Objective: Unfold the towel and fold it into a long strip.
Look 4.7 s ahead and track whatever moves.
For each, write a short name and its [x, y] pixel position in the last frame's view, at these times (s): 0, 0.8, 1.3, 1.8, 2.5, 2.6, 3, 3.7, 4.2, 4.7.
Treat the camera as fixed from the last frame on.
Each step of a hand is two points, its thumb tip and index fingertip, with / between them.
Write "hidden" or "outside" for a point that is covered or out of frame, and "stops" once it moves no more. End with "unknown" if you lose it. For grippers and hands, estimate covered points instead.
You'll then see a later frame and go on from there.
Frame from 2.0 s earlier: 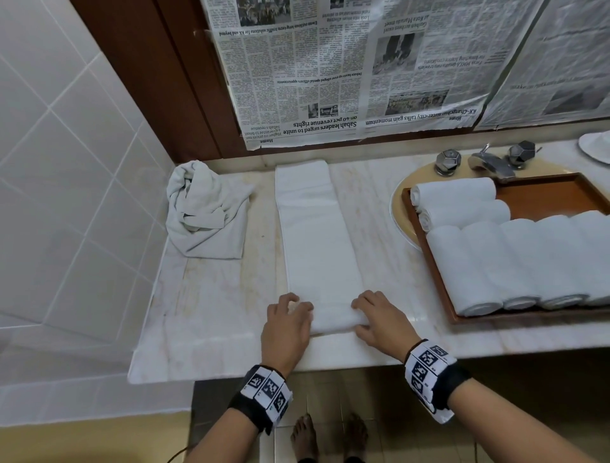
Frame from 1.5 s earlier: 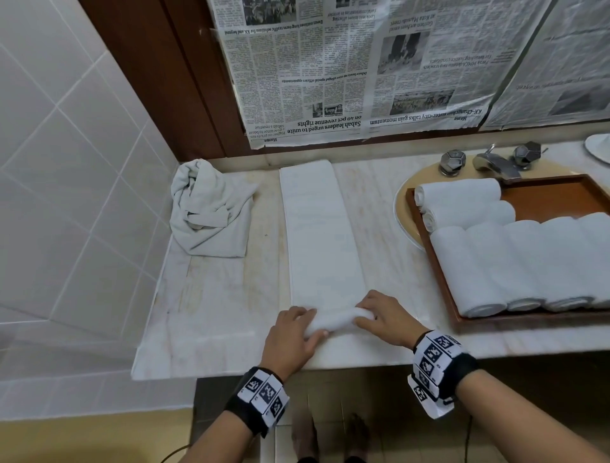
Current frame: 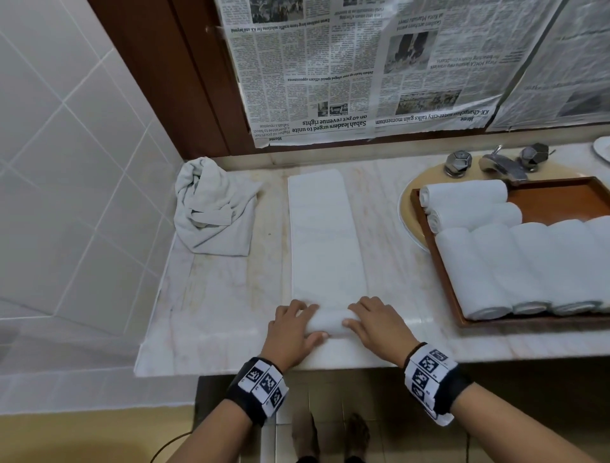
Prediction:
white folded hand towel: [325, 253] [328, 255] [327, 254] [328, 254] [327, 256] [328, 256] [327, 262] [327, 264] [327, 261] [329, 266]
left hand: [327, 331]/[317, 303] [332, 328]/[318, 300] [330, 318]/[318, 301] [334, 313]/[323, 307] [336, 321]/[324, 305] [336, 316]/[325, 305] [337, 338]/[325, 306] [334, 339]/[327, 304] [333, 333]/[325, 296] [334, 328]/[320, 305]
right hand: [346, 320]/[349, 312] [342, 315]/[351, 314] [340, 307]/[347, 311] [340, 321]/[350, 313] [346, 320]/[347, 313] [340, 323]/[345, 312] [341, 314]/[344, 310] [339, 319]/[343, 310] [336, 322]/[343, 302] [333, 328]/[346, 316]

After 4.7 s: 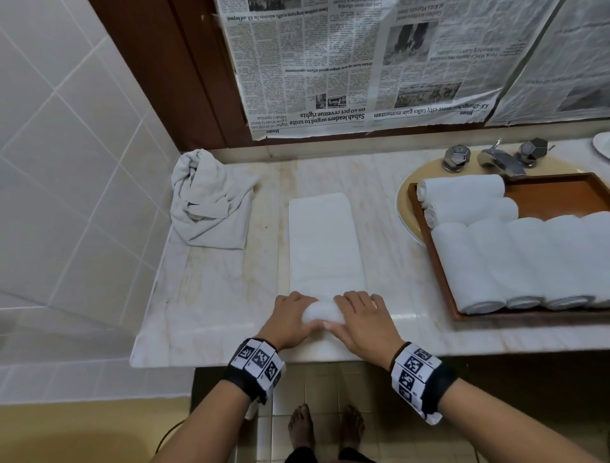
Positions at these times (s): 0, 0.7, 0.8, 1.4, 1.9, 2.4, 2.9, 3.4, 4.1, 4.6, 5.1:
white folded hand towel: [325, 260] [326, 261] [326, 261] [323, 264] [326, 275] [325, 275] [327, 271] [328, 277] [327, 281] [327, 280] [328, 288]
left hand: [329, 321]/[315, 299] [324, 318]/[315, 292] [327, 316]/[315, 290] [328, 318]/[316, 290] [330, 334]/[319, 297] [330, 335]/[321, 293] [329, 316]/[318, 289] [327, 312]/[318, 294] [330, 324]/[320, 294] [333, 319]/[319, 286] [335, 325]/[321, 290]
right hand: [327, 320]/[341, 309] [332, 326]/[343, 300] [330, 324]/[343, 300] [331, 314]/[340, 296] [331, 305]/[338, 309] [333, 315]/[337, 299] [328, 316]/[345, 305] [329, 317]/[341, 311] [329, 324]/[338, 303] [330, 319]/[338, 291] [337, 329]/[341, 294]

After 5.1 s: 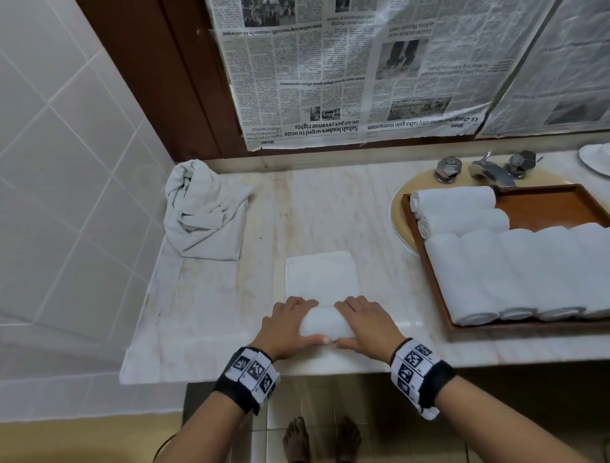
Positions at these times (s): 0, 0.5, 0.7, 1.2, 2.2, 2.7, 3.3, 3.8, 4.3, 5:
white folded hand towel: [323, 300] [324, 303] [324, 303] [322, 309] [328, 322] [329, 319] [332, 311] [329, 309] [333, 304] [356, 312]
left hand: [329, 337]/[315, 302] [329, 331]/[319, 315] [330, 334]/[317, 306] [326, 330]/[312, 309] [326, 348]/[317, 304] [327, 340]/[318, 290] [330, 332]/[315, 296] [330, 322]/[319, 283] [330, 330]/[313, 296] [348, 338]/[333, 307]
right hand: [332, 341]/[335, 305] [336, 341]/[340, 304] [331, 335]/[335, 305] [334, 340]/[335, 304] [337, 342]/[336, 308] [340, 340]/[342, 304] [343, 334]/[340, 287] [340, 321]/[341, 299] [340, 304]/[348, 285] [363, 312]/[367, 297]

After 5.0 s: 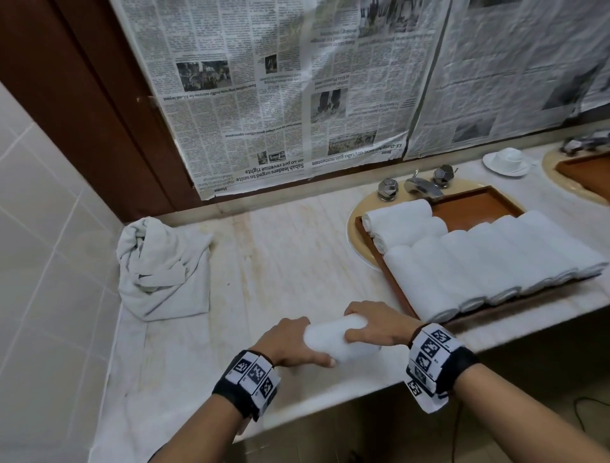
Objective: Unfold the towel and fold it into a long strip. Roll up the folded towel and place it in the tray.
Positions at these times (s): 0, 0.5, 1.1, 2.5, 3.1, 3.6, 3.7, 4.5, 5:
white folded hand towel: [336, 337] [431, 265] [487, 208] [468, 225] [465, 225] [469, 224] stops
left hand: [335, 365]/[315, 338] [436, 276]/[413, 257] [491, 215]/[468, 201] [475, 230]/[452, 221] [451, 227]/[435, 213] [422, 250]/[395, 231] [423, 249]/[395, 231] [449, 254]/[425, 234] [479, 273]/[449, 249]
right hand: [344, 335]/[344, 320] [451, 260]/[441, 245] [507, 203]/[500, 192] [485, 213]/[474, 215] [492, 207]/[489, 195] [538, 236]/[551, 221] [537, 236]/[548, 223] [525, 242]/[545, 222] [519, 247]/[532, 230]

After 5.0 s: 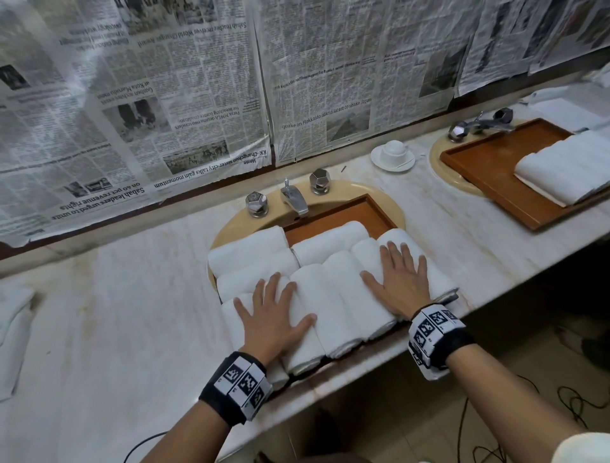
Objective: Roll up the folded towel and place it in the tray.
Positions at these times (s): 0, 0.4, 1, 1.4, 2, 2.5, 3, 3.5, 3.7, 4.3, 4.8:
off-white hand towel: [12, 329] [12, 329] [12, 329] [12, 329] [12, 329] [17, 328] [23, 333] [69, 420] [81, 442] outside [76, 451]
left hand: [314, 313]/[293, 282] [300, 333]/[279, 296] [207, 368]/[194, 329] [69, 419]/[52, 387] outside outside outside outside outside outside outside
right hand: [366, 270]/[385, 246] [328, 296]/[345, 262] [233, 338]/[262, 298] [75, 412]/[121, 345] outside/[20, 364] outside outside [7, 380]/[17, 391] [30, 391]/[46, 406] [52, 432]/outside [24, 449]/[87, 435]

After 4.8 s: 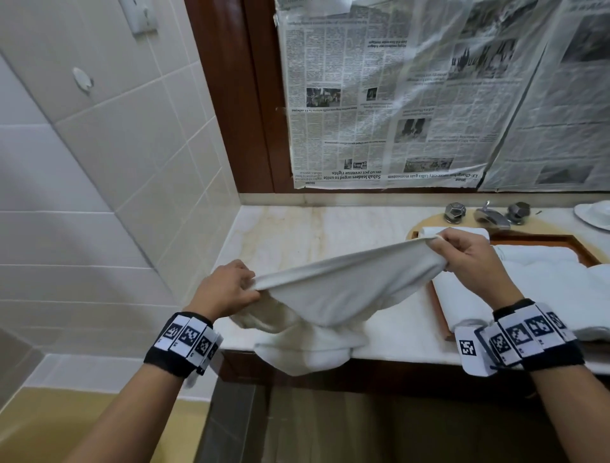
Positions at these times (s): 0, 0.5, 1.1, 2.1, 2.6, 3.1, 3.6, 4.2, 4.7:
off-white hand towel: [322, 305] [309, 323] [324, 344] [325, 346] [327, 327] [327, 318] [327, 321] [322, 313] [310, 308]
left hand: [260, 296]/[250, 294] [256, 296]/[255, 301] [298, 344]/[289, 355] [243, 259]/[243, 263] [238, 244]/[221, 252] [214, 218]/[214, 222] [214, 220]/[214, 227] [210, 228]/[209, 228] [220, 218]/[219, 219]
right hand: [431, 237]/[437, 254] [385, 277]/[392, 291] [352, 339]/[357, 353] [435, 260]/[446, 279] [475, 247]/[473, 257] [470, 226]/[468, 235] [471, 231]/[470, 238] [458, 239]/[460, 236] [432, 233]/[437, 234]

